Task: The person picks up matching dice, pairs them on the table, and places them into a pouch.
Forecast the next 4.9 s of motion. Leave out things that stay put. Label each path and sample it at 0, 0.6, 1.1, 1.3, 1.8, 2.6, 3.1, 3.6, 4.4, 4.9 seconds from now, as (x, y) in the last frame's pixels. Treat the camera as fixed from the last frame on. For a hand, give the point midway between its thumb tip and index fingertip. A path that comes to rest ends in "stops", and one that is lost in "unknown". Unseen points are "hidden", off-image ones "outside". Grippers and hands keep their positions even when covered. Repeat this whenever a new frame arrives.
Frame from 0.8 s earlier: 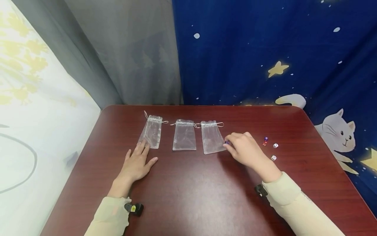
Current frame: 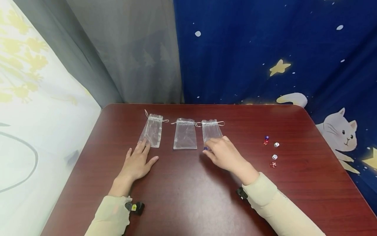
blue die: (206, 149) (195, 155) (185, 162) (184, 164) stops
right hand: (201, 151) (190, 158) (183, 166) (181, 168) (180, 170) (194, 149) (209, 146) (220, 144) (234, 141) (241, 139)

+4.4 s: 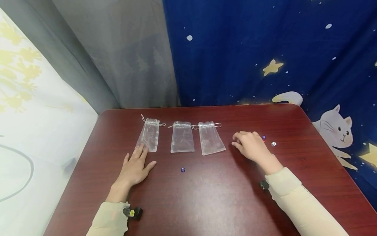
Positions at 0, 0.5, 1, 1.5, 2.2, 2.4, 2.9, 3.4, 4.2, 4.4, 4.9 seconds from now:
blue die: (264, 137) hidden hidden hidden hidden hidden (263, 137) (261, 134) (251, 134) (248, 134) (241, 133)
right hand: (230, 142) (237, 139) (245, 137) (253, 134) (260, 134) (260, 135) (260, 137) (259, 134) (248, 131) (245, 132) (237, 133)

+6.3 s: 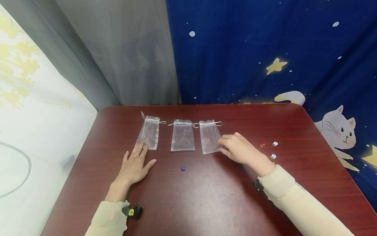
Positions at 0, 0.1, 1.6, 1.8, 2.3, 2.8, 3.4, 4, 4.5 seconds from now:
blue die: (221, 146) (219, 147) (202, 165) stops
sheer white drawstring pouch: (150, 133) (150, 133) (150, 133) (150, 133) (150, 133) (151, 133) (149, 133) (153, 130) (160, 129)
right hand: (216, 149) (215, 150) (198, 167) (197, 167) (198, 150) (201, 135) (203, 133) (203, 132) (200, 128)

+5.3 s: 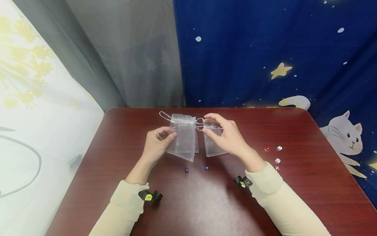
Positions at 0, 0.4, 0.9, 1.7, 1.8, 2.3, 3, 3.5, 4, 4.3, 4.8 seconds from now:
blue die: (187, 170) (187, 170) (187, 170) (187, 170) (187, 170) (187, 170) (187, 170) (187, 170) (186, 170) (186, 169) (190, 159)
sheer white drawstring pouch: (182, 138) (185, 141) (187, 146) (191, 150) (191, 148) (182, 142) (176, 140) (172, 139) (171, 141) stops
left hand: (173, 133) (177, 136) (181, 139) (177, 140) (175, 140) (164, 135) (158, 135) (155, 134) (155, 136) stops
right hand: (200, 125) (195, 126) (194, 134) (195, 139) (195, 137) (195, 136) (190, 152) (185, 163) (182, 173) (182, 173) (185, 162)

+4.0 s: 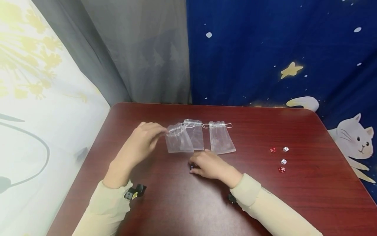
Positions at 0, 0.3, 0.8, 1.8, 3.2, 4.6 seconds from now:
blue die: (191, 167) (191, 167) (196, 157) (202, 137) (190, 157) (189, 157)
sheer white drawstring pouch: (179, 138) (179, 139) (179, 141) (184, 145) (190, 147) (189, 146)
left hand: (162, 133) (162, 133) (163, 134) (168, 137) (175, 138) (174, 139)
right hand: (187, 170) (187, 171) (191, 159) (197, 139) (195, 136) (206, 155)

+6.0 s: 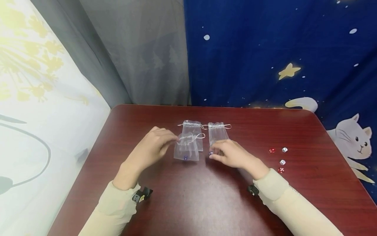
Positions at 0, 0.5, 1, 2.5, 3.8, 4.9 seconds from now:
blue die: (186, 158) (186, 159) (189, 161) (190, 156) (179, 153) (162, 147)
blue die: (211, 153) (210, 140) (203, 135) (193, 156) (182, 152) (164, 147)
sheer white drawstring pouch: (187, 147) (187, 148) (190, 150) (187, 146) (175, 142) (159, 140)
left hand: (172, 140) (172, 140) (176, 142) (176, 137) (147, 127) (129, 128)
right hand: (207, 156) (206, 142) (198, 138) (196, 140) (199, 136) (185, 132)

